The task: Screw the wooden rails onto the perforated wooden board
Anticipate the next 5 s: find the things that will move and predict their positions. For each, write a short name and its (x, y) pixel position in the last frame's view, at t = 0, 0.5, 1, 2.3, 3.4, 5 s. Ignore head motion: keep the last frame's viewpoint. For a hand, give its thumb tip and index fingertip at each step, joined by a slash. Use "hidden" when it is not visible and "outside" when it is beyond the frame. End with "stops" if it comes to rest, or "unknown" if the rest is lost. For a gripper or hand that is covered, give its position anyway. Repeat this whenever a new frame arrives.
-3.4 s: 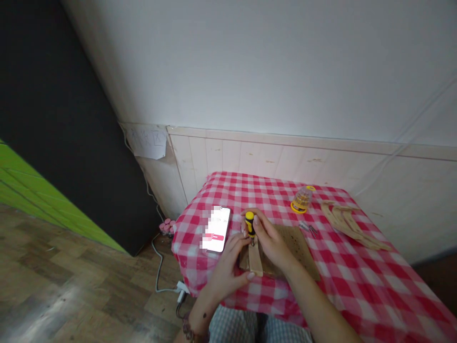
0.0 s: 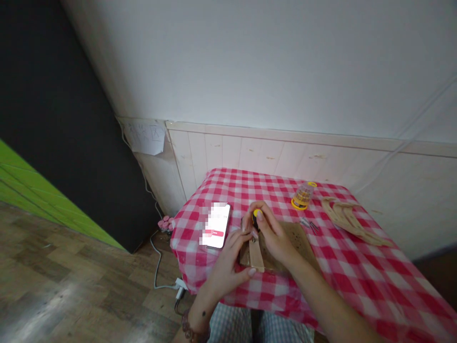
yellow and black screwdriver: (256, 219) (257, 223) (256, 221) (265, 224) (256, 227) hidden
right hand: (259, 210)/(247, 215) (258, 215)/(251, 219) (261, 212)/(242, 216) (259, 221)/(258, 221) (262, 218)/(243, 225) unknown

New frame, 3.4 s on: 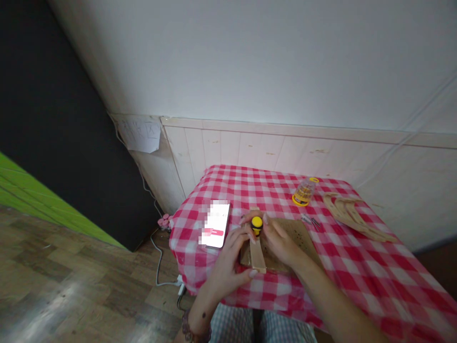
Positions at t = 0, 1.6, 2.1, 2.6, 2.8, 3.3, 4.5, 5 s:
yellow and black screwdriver: (256, 227) hidden (259, 227) (263, 223) (261, 228) (266, 220) (256, 229) (261, 228)
left hand: (257, 271)/(256, 236) (257, 270)/(255, 237) (258, 271)/(256, 235) (257, 270)/(256, 236) (258, 271)/(257, 235) (265, 280)/(256, 236) (262, 267)/(255, 232) (263, 268)/(256, 231)

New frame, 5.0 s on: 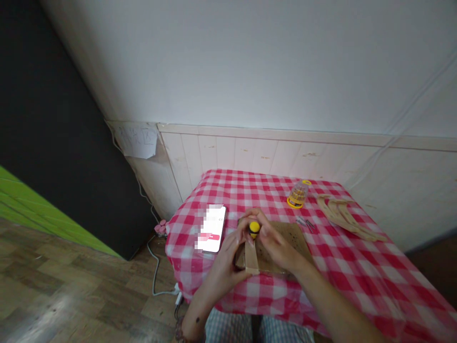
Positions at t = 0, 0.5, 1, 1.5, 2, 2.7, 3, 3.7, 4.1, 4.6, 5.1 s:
right hand: (255, 225)/(241, 223) (252, 228)/(246, 230) (258, 234)/(239, 237) (255, 236)/(249, 231) (255, 235)/(242, 238) (262, 224)/(240, 229) (257, 236)/(248, 230) (258, 234)/(248, 232) (261, 231)/(244, 227) (258, 239)/(244, 239) (256, 240)/(253, 232)

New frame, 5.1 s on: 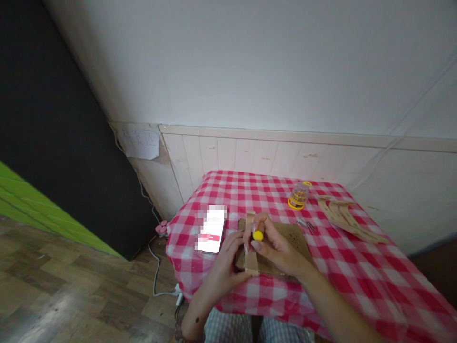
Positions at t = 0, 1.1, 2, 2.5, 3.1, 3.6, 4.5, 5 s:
right hand: (256, 241)/(253, 233) (265, 224)/(244, 234) (262, 234)/(241, 236) (257, 234)/(248, 232) (264, 228)/(241, 222) (256, 238)/(244, 236) (260, 232)/(244, 239) (257, 234)/(254, 229)

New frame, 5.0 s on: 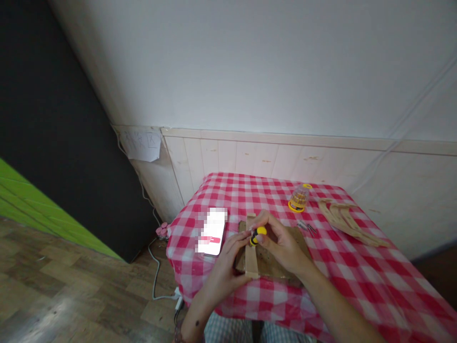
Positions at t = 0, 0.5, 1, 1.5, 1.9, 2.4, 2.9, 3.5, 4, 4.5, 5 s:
yellow and black screwdriver: (258, 235) (266, 235) (253, 234) (259, 231) (259, 230) (254, 235) (264, 230) (252, 234) (258, 235) (284, 222) (380, 218)
left hand: (258, 276)/(252, 238) (258, 276)/(252, 239) (257, 275)/(249, 239) (259, 276)/(251, 239) (257, 275)/(252, 241) (258, 276)/(251, 238) (259, 276)/(252, 240) (258, 276)/(249, 237) (258, 276)/(251, 240) (256, 274)/(252, 238) (251, 267)/(254, 246)
right hand: (257, 236)/(254, 231) (263, 230)/(257, 230) (259, 227)/(244, 232) (253, 224)/(259, 226) (266, 221)/(249, 227) (253, 233)/(252, 230) (257, 222)/(259, 225) (253, 230)/(242, 233) (253, 231)/(257, 231) (298, 209)/(285, 211) (362, 204)/(357, 208)

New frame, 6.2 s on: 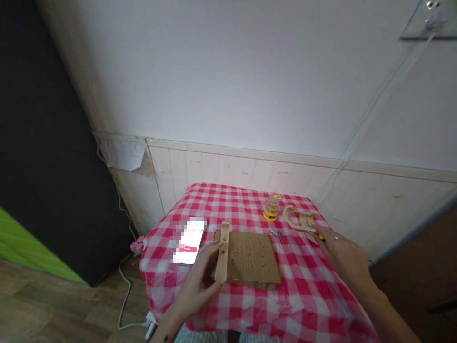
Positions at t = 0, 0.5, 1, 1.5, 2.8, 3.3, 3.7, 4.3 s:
yellow and black screwdriver: (322, 238) (323, 275) (281, 269) (277, 267) (283, 268) (289, 234) (311, 238) (289, 234)
curved wooden rail: (303, 229) (254, 250) (239, 254) (239, 253) (238, 259) stops
left hand: (221, 274)/(221, 245) (210, 286)/(210, 263) (234, 280)/(235, 264) (237, 268)/(240, 263) (227, 266)/(242, 265) (224, 264)/(242, 266) (226, 262)/(241, 267) (226, 267)/(240, 270)
right hand: (317, 233)/(313, 229) (284, 265)/(266, 256) (250, 277)/(235, 273) (251, 281)/(237, 278) (266, 258)/(260, 250) (285, 229)/(285, 233) stops

